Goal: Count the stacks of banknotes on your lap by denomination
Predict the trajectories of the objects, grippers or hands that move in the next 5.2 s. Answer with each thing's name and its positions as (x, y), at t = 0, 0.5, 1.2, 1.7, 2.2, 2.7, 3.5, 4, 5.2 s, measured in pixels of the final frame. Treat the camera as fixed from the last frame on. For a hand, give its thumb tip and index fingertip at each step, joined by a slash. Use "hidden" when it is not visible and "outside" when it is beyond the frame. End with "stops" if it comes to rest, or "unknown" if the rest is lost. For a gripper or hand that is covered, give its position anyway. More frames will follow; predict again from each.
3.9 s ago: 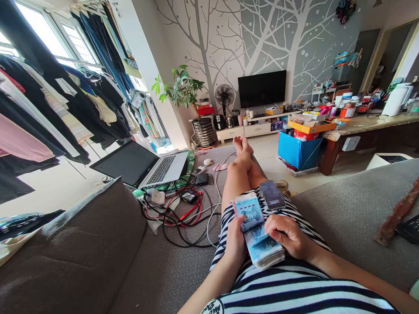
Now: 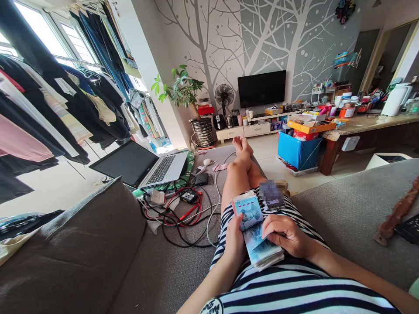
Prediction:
right hand: (268, 238)/(263, 243) (269, 235)/(263, 241) (271, 234)/(265, 242) (271, 235)/(265, 242) (267, 220)/(274, 230) (261, 209)/(270, 219) (270, 229)/(265, 233) (270, 235)/(267, 241) (272, 235)/(269, 244)

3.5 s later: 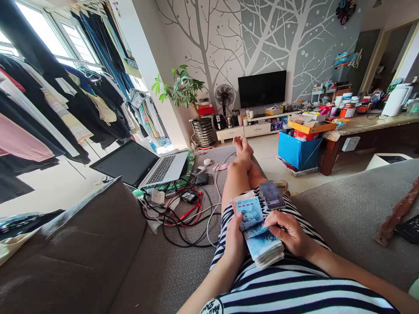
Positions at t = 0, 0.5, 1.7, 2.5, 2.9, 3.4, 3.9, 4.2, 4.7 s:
right hand: (270, 230)/(265, 233) (270, 235)/(267, 241) (272, 235)/(269, 244) (278, 238)/(270, 246) (262, 221)/(271, 223) (269, 232)/(266, 236) (272, 234)/(268, 241) stops

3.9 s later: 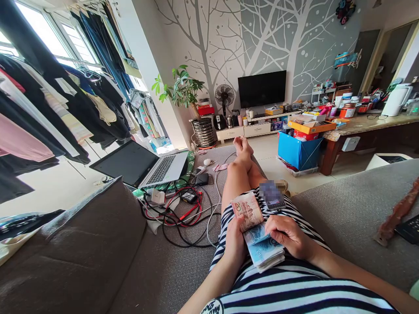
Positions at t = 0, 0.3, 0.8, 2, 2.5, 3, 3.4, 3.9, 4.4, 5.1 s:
right hand: (272, 235)/(268, 241) (272, 235)/(268, 242) (271, 234)/(268, 242) (272, 234)/(269, 241) (272, 235)/(269, 242) (278, 238)/(270, 245) (270, 231)/(276, 237) (263, 214)/(269, 222) (271, 232)/(269, 235) (270, 238)/(268, 242)

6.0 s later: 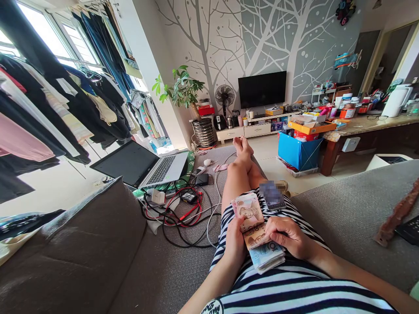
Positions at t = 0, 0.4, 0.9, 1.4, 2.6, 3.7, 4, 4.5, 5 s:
left hand: (243, 214)/(250, 212) (243, 214)/(250, 213) (244, 213)/(250, 209) (242, 214)/(248, 213) (243, 213)/(248, 213) (246, 214)/(251, 215) (245, 214)/(250, 216) (247, 215)/(249, 216) (251, 218)/(250, 214)
right hand: (272, 236)/(268, 245) (271, 236)/(269, 245) (272, 236)/(268, 244) (272, 236)/(268, 244) (271, 237)/(268, 245) (271, 237)/(269, 245) (271, 237)/(270, 245) (273, 235)/(270, 246) (264, 220)/(273, 225)

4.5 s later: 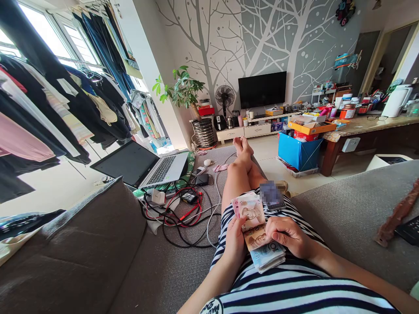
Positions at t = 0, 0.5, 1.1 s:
right hand: (274, 235)/(270, 246) (264, 220)/(273, 225) (270, 227)/(269, 238)

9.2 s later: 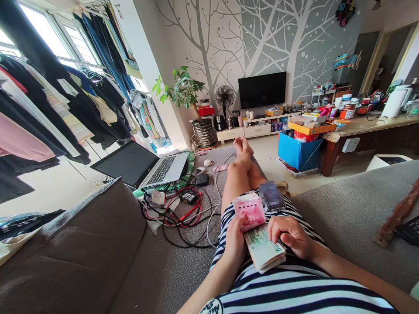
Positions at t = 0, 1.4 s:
right hand: (282, 237)/(277, 247) (270, 229)/(268, 233)

